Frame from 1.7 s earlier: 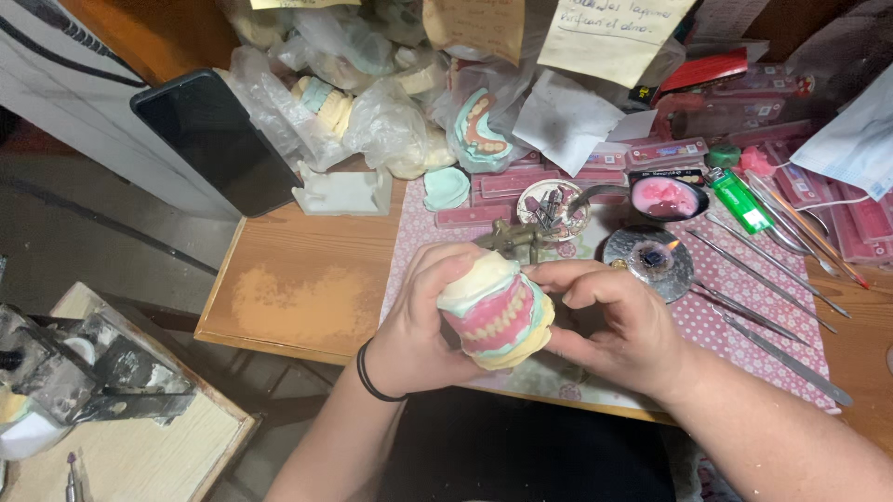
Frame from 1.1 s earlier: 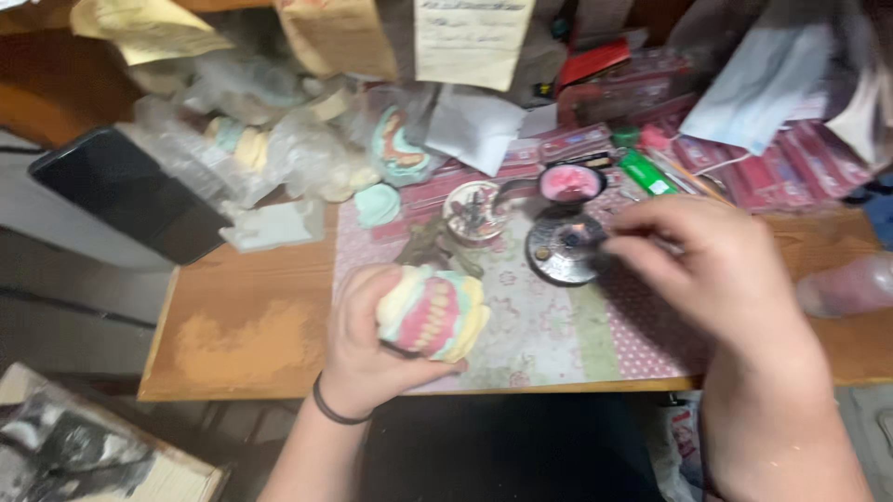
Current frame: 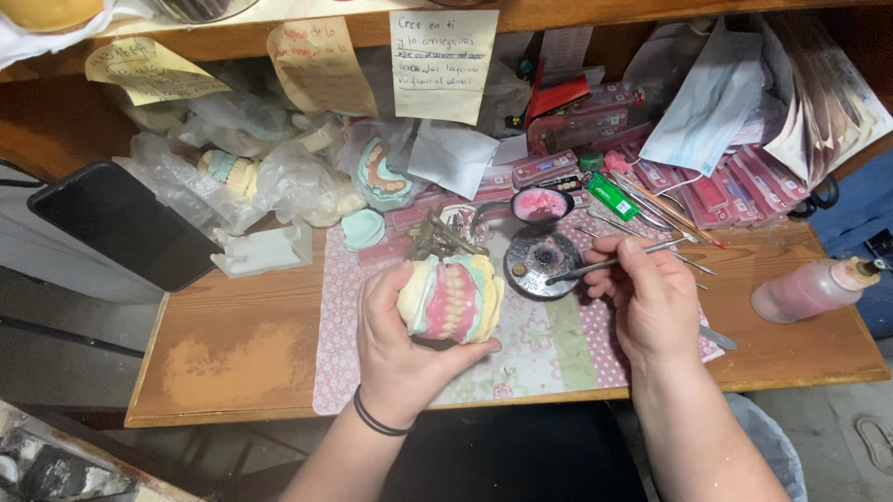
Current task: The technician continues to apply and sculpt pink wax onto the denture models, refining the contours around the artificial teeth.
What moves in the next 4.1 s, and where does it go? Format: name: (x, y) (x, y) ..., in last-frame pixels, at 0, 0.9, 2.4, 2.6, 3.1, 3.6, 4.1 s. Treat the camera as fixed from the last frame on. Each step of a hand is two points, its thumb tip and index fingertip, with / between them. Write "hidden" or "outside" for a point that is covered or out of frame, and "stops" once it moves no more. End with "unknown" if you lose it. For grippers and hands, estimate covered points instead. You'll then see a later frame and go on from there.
metal wax spatula: (615, 261) (603, 245) (605, 244) (602, 244) (556, 273) (540, 272) (607, 217)
left hand: (492, 346)/(404, 272) (491, 350)/(405, 269) (498, 352)/(415, 276) (498, 350)/(415, 279) (500, 349)/(421, 275) stops
right hand: (624, 239)/(598, 244) (629, 234)/(597, 239) (639, 233)/(614, 240) (638, 233)/(615, 239) (597, 263)/(573, 269) (580, 270)/(562, 271) (640, 206)/(612, 210)

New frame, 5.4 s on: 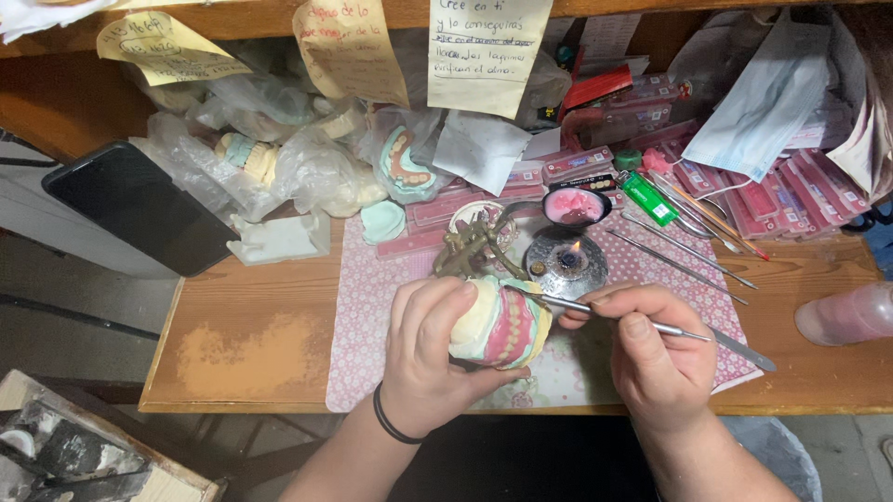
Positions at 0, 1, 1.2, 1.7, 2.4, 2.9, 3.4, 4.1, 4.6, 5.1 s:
denture model on articulator: (498, 319) (498, 318) (498, 319) (495, 316) (490, 312) stops
metal wax spatula: (614, 315) (614, 302) (613, 304) (627, 325) (664, 233) (649, 258) (621, 298) (624, 339) (657, 275) (652, 265)
left hand: (527, 372)/(468, 292) (530, 372)/(465, 291) (527, 371)/(465, 293) (530, 370)/(461, 290) (526, 368)/(451, 286) stops
right hand: (628, 320)/(601, 312) (635, 304)/(607, 298) (627, 306)/(599, 301) (638, 328)/(615, 318) (684, 221)/(657, 222) (681, 249)/(651, 251) (665, 287)/(631, 291) (641, 348)/(617, 334) (662, 260)/(640, 268) (670, 250)/(642, 255)

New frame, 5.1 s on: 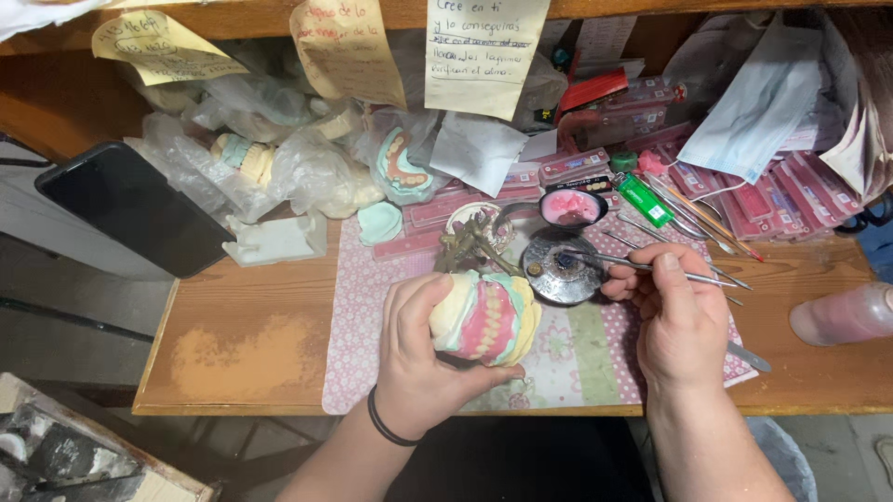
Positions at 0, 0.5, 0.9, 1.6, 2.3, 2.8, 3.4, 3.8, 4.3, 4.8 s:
metal wax spatula: (649, 268) (652, 269) (653, 271) (653, 279) (599, 335) (596, 338) (654, 274) (651, 275) (637, 318) (599, 332)
right hand: (666, 253)/(639, 257) (664, 256)/(640, 258) (663, 259)/(639, 260) (672, 266)/(644, 268) (622, 343)/(595, 335) (621, 346)/(594, 340) (661, 260)/(640, 263) (665, 262)/(640, 267) (659, 316)/(630, 314) (619, 336)/(591, 331)

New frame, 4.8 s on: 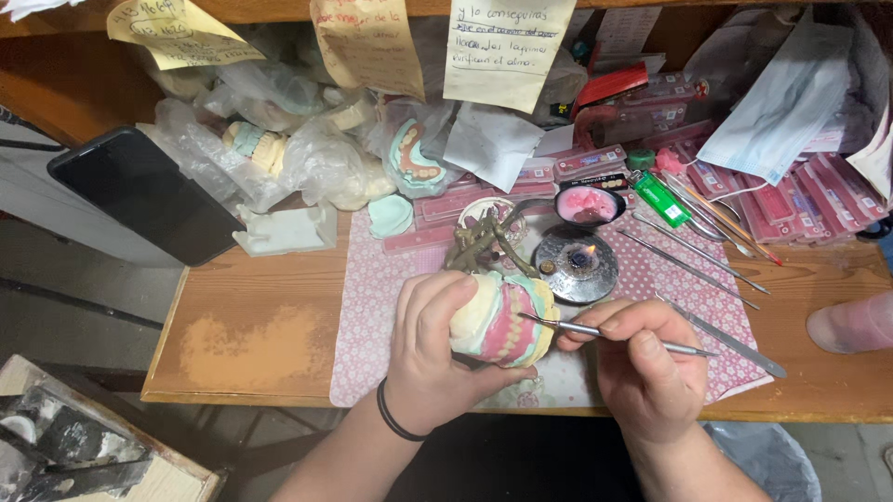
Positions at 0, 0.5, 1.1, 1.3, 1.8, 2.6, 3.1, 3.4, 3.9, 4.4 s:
metal wax spatula: (615, 335) (617, 328) (623, 325) (617, 331) (623, 323) (620, 314) (613, 332) (622, 350) (623, 396) (692, 250)
right hand: (636, 339)/(608, 334) (641, 333)/(610, 328) (645, 333)/(617, 323) (638, 338)/(608, 330) (642, 329)/(615, 322) (639, 318)/(607, 308) (621, 342)/(594, 320) (625, 362)/(597, 336) (615, 415)/(593, 376) (713, 238)/(675, 238)

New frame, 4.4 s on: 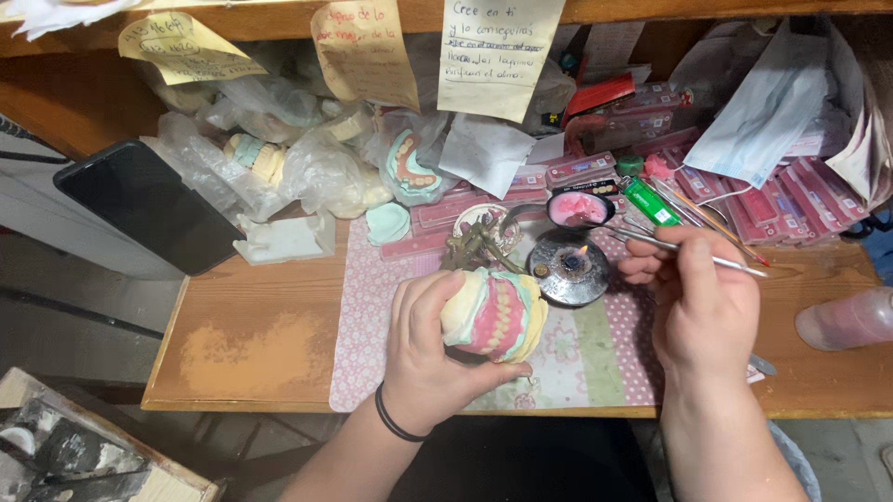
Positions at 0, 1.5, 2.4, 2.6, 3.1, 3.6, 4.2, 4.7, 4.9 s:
metal wax spatula: (677, 248) (614, 333) (610, 334) (610, 337) (613, 338) (617, 344) (616, 345) stops
right hand: (695, 236)/(661, 237) (640, 335)/(606, 327) (631, 344)/(601, 329) (633, 344)/(602, 332) (636, 344)/(602, 335) (641, 350)/(609, 342) (638, 351)/(605, 344) (635, 355)/(602, 345) (633, 358)/(601, 348)

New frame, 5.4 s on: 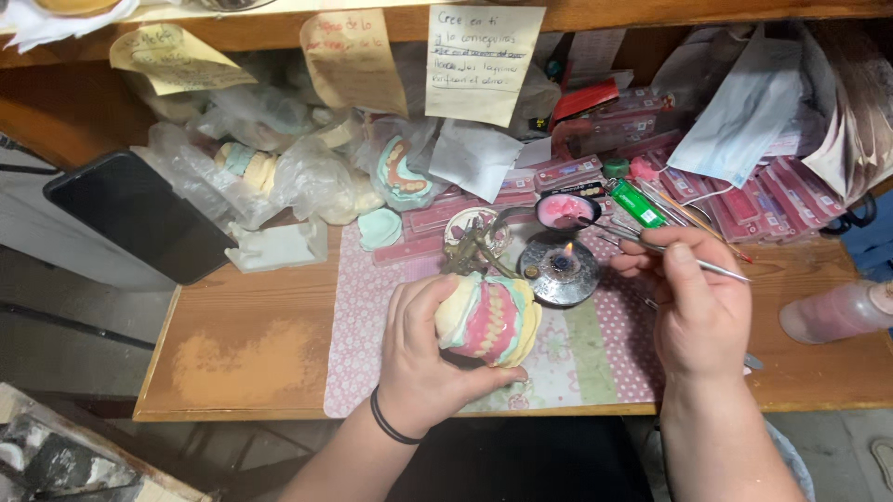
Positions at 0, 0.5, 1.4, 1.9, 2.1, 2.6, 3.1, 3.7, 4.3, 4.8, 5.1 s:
denture model on articulator: (490, 317) (487, 316) (483, 316) (435, 316) (433, 321) (462, 325) (481, 311) stops
metal wax spatula: (663, 250) (681, 267) (653, 280) (636, 274) (642, 274) (658, 240) (647, 240) (643, 240) stops
left hand: (524, 376)/(450, 284) (522, 377)/(450, 283) (512, 368)/(441, 277) (411, 382)/(407, 257) (384, 353)/(422, 278) (395, 319)/(454, 276) (427, 285)/(476, 263) (427, 290)/(470, 268) stops
right hand: (675, 243)/(651, 238) (685, 254)/(664, 255) (664, 264)/(635, 267) (664, 265)/(639, 266) (665, 261)/(639, 265) (680, 228)/(651, 229) (666, 234)/(640, 229) (661, 234)/(636, 229) stops

